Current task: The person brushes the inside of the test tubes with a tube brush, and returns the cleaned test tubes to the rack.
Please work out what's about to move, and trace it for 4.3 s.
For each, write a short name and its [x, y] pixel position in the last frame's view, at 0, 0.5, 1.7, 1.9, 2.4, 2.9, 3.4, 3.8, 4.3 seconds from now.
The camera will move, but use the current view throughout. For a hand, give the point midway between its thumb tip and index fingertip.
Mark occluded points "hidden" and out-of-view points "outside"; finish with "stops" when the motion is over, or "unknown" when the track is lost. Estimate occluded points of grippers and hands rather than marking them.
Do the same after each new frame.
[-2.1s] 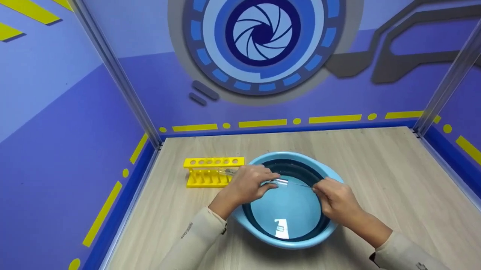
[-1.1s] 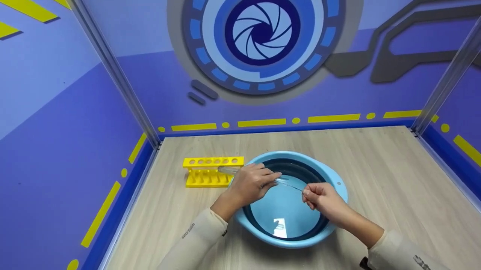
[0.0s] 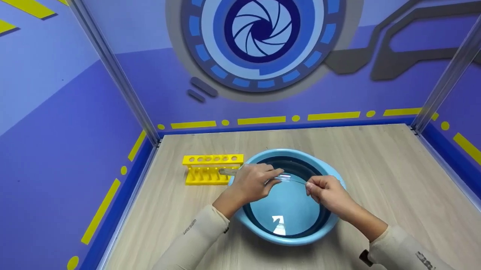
clear glass test tube: [254, 175] [253, 176] [251, 172] [251, 174] [251, 180] [254, 183] [248, 181] [245, 178] [241, 177]
wire-handled tube brush: [273, 178] [271, 178] [269, 176] [269, 178] [270, 184] [277, 188] [287, 188] [298, 186] [308, 186]
left hand: [286, 179] [284, 183] [284, 178] [283, 181] [281, 187] [282, 189] [276, 189] [275, 186] [270, 184]
right hand: [307, 192] [306, 190] [305, 193] [304, 193] [306, 198] [314, 199] [325, 198] [335, 197] [351, 197]

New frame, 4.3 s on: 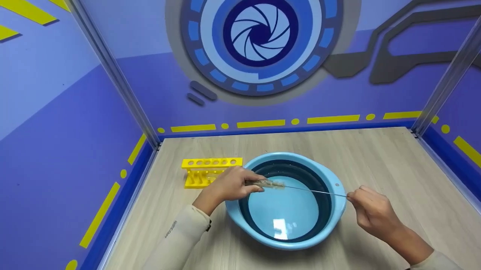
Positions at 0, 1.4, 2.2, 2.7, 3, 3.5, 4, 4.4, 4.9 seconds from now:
clear glass test tube: [239, 181] [237, 177] [251, 181] [252, 181] [252, 177] [252, 187] [252, 185] [251, 178] [251, 186]
wire-handled tube brush: [307, 190] [296, 183] [276, 187] [270, 185] [270, 183] [270, 194] [270, 188] [269, 184] [271, 189]
left hand: [268, 187] [268, 181] [282, 188] [283, 188] [283, 186] [283, 198] [283, 194] [284, 186] [283, 194]
right hand: [349, 201] [333, 198] [313, 202] [304, 204] [305, 205] [308, 204] [305, 204] [304, 205] [306, 196]

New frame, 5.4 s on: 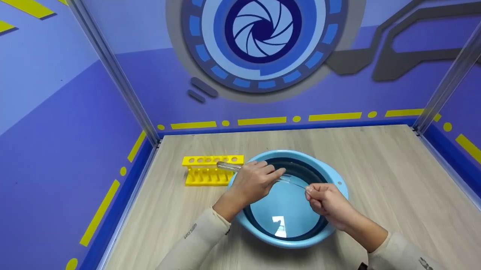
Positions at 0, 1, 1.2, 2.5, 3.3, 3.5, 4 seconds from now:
clear glass test tube: [253, 173] [248, 186] [246, 185] [228, 182] [221, 180] stops
wire-handled tube brush: [271, 177] [276, 191] [280, 191] [304, 189] [308, 194] [310, 198] [304, 192]
left hand: [286, 177] [279, 194] [278, 193] [253, 186] [249, 185] stops
right hand: [307, 197] [314, 199] [319, 200] [349, 200] [349, 199] [344, 200] [339, 191]

